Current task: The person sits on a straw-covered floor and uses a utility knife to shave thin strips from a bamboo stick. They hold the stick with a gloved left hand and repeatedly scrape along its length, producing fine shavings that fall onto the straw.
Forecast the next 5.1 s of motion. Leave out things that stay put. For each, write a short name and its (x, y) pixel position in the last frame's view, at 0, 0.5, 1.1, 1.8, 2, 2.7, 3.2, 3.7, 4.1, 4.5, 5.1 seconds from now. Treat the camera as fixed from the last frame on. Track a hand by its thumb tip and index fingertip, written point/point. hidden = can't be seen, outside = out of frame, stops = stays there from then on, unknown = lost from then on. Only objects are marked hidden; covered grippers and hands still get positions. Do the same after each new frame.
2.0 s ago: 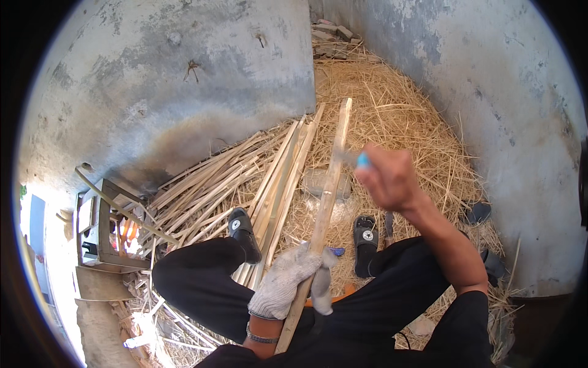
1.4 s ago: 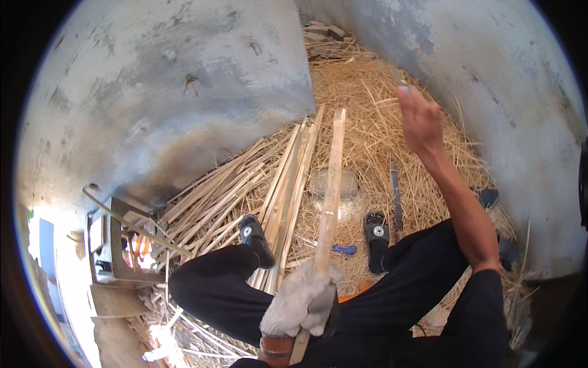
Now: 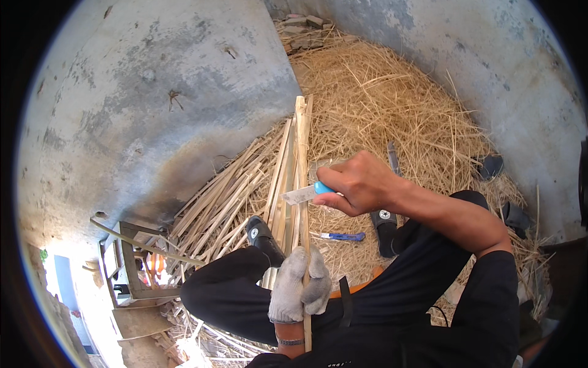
flat bamboo stick: (304, 225) (326, 232) (309, 224) (321, 226) (334, 232) (349, 232) (313, 230) (291, 233) (303, 234) (309, 236) (316, 242)
utility knife with light blue handle: (322, 189) (416, 36) (332, 180) (338, 177) (384, 71) (382, 71) (325, 193) (347, 139) (323, 194) (351, 100) (335, 110)
left hand: (296, 251)/(317, 266) (322, 258)/(335, 264) (311, 253)/(327, 247) (326, 257)/(334, 265) (334, 274)/(338, 286) (317, 266)/(337, 294) (297, 246)/(313, 282) (277, 257)/(296, 287) (293, 254)/(304, 285) (305, 262)/(314, 292) (324, 268)/(323, 292)
right hand: (315, 201)/(338, 184) (394, 49)/(403, 69) (332, 174)/(342, 165) (334, 192)/(352, 178) (370, 91)/(385, 102) (375, 84)/(383, 100) (321, 209)/(345, 190) (349, 150)/(365, 149) (321, 209)/(344, 190) (342, 111)/(354, 119) (335, 125)/(353, 127)

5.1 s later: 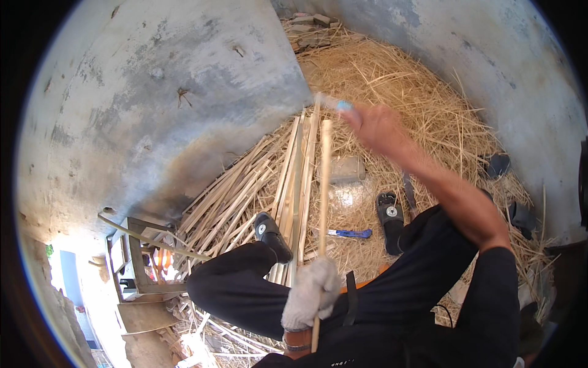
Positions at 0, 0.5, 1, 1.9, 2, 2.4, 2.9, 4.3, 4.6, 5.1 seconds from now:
flat bamboo stick: (322, 236) (322, 230) (311, 227) (312, 230) (315, 231) (338, 241) (313, 232) (305, 233) stops
utility knife with light blue handle: (344, 107) (335, 178) (337, 165) (327, 189) (332, 188) (371, 77) (330, 179) (321, 189) (372, 78) (327, 189)
left hand: (330, 261)/(328, 284) (311, 251)/(331, 279) (303, 259)/(313, 286) (313, 255)/(329, 266) (321, 256)/(331, 263) (341, 277)/(341, 284) (329, 262)/(331, 265) (304, 253)/(319, 266) (312, 263)/(323, 276) (301, 257)/(317, 280)
right hand: (343, 121)/(360, 123) (330, 189)/(352, 177) (335, 175)/(356, 166) (329, 201)/(351, 183) (329, 205)/(349, 186) (358, 96)/(373, 108) (328, 177)/(345, 166) (317, 204)/(340, 188) (364, 96)/(377, 115) (321, 204)/(343, 188)

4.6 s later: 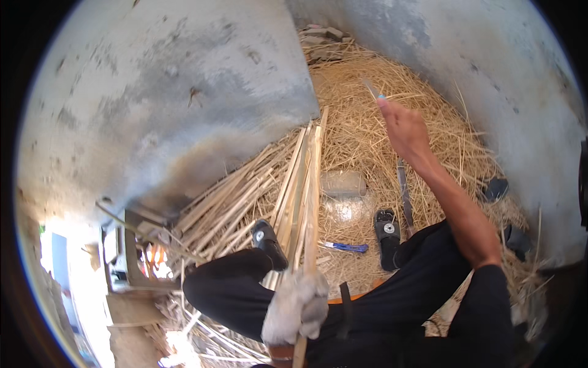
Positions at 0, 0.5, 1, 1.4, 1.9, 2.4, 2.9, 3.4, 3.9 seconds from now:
utility knife with light blue handle: (381, 98) (330, 202) (370, 111) (330, 202) (344, 157) (320, 200) (322, 209) (353, 152) (351, 134)
left hand: (312, 272)/(322, 285) (303, 265)/(316, 288) (300, 272)/(313, 294) (300, 264)/(308, 291) (297, 271)/(303, 291) (302, 267)/(300, 288) (297, 277)/(304, 300) (306, 282)/(317, 302) (314, 289)/(322, 306)
right hand: (373, 115)/(383, 134) (324, 215)/(346, 201) (358, 126)/(370, 137) (324, 214)/(345, 200) (343, 164)/(360, 169) (318, 209)/(342, 197) (324, 219)/(343, 205) (346, 165)/(361, 169) (341, 155)/(360, 159)

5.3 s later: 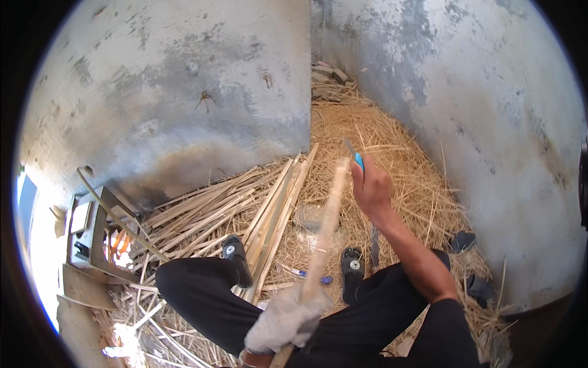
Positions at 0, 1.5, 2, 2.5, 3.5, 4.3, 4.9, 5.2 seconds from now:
flat bamboo stick: (318, 261) (280, 244) (292, 253) (299, 251) (296, 257) (302, 262) (294, 257) (298, 260)
utility knife with light blue handle: (358, 159) (325, 208) (324, 208) (322, 219) (342, 184) (356, 162) (323, 213) (369, 153)
left hand: (323, 300)/(322, 302) (266, 256)/(279, 285) (277, 265)/(292, 290) (287, 269)/(299, 295) (281, 270)/(294, 300) (291, 280)/(299, 308) (276, 267)/(287, 301) (277, 277)/(290, 309)
right hand: (349, 171)/(359, 177) (321, 219)/(333, 212) (322, 204)/(339, 204) (315, 230)/(332, 223) (333, 193)/(351, 198) (345, 175)/(357, 185) (313, 224)/(335, 220) (357, 158)/(365, 177)

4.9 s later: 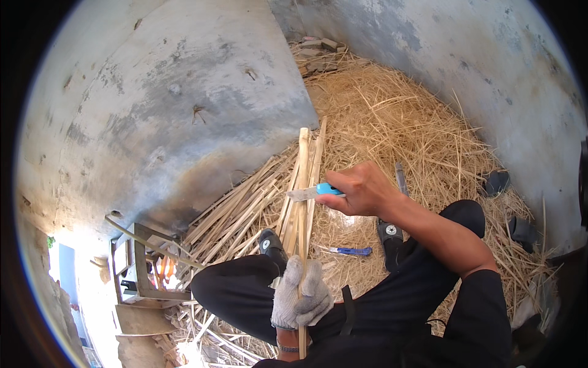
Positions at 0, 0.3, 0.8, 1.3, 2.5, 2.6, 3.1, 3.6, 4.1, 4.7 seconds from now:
flat bamboo stick: (302, 243) (306, 246) (322, 246) (309, 244) (322, 252) (331, 250) (315, 247) (316, 243) (331, 249) (361, 255)
utility knife with light blue handle: (324, 190) (358, 113) (337, 152) (327, 205) (348, 135) (355, 126) (332, 197) (380, 115) (356, 144) (355, 111)
left hand: (287, 257)/(303, 289) (290, 267)/(308, 297) (322, 270)/(327, 293) (312, 270)/(320, 293) (329, 282)/(332, 304) (332, 284)/(335, 304) (324, 276)/(329, 292) (328, 276)/(337, 290) (336, 282)/(345, 291) (352, 297)/(353, 306)
right hand: (315, 204)/(341, 193) (346, 122)/(364, 138) (329, 161)/(354, 166) (323, 219)/(341, 205) (340, 145)/(360, 152) (342, 147)/(360, 154) (324, 214)/(345, 198) (371, 123)/(375, 134) (348, 157)/(358, 160) (352, 125)/(361, 142)

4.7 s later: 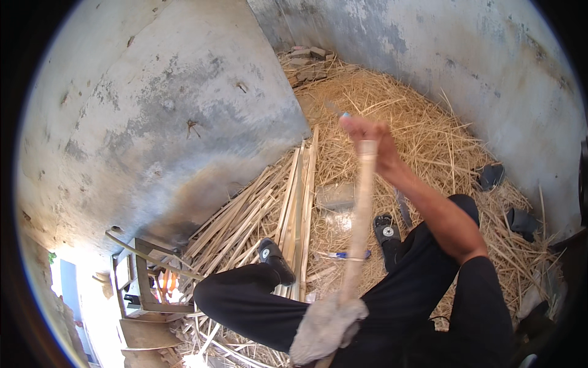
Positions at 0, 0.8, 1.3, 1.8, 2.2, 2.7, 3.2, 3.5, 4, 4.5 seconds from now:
flat bamboo stick: (356, 256) (343, 253) (306, 251) (288, 249) (318, 254) (301, 247) (302, 250) (307, 253) (317, 259) (314, 254)
utility knife with light blue handle: (345, 117) (368, 113) (321, 196) (319, 207) (340, 130) (322, 204) (319, 188) (323, 164) (335, 132) (329, 169)
left hand: (350, 296)/(352, 305) (353, 288)/(359, 299) (309, 278)/(319, 297) (278, 272)/(296, 298) (301, 283)/(314, 309) (292, 275)/(306, 303) (300, 274)/(313, 299) (307, 277)/(317, 300) (326, 294)/(337, 310) (315, 283)/(322, 306)
right hand: (342, 131)/(352, 147) (360, 131)/(366, 141) (314, 209)/(338, 196) (315, 217)/(333, 206) (330, 147)/(348, 154) (315, 218)/(342, 207) (314, 195)/(338, 192) (314, 183)/(340, 180) (328, 148)/(346, 154) (319, 190)/(343, 186)

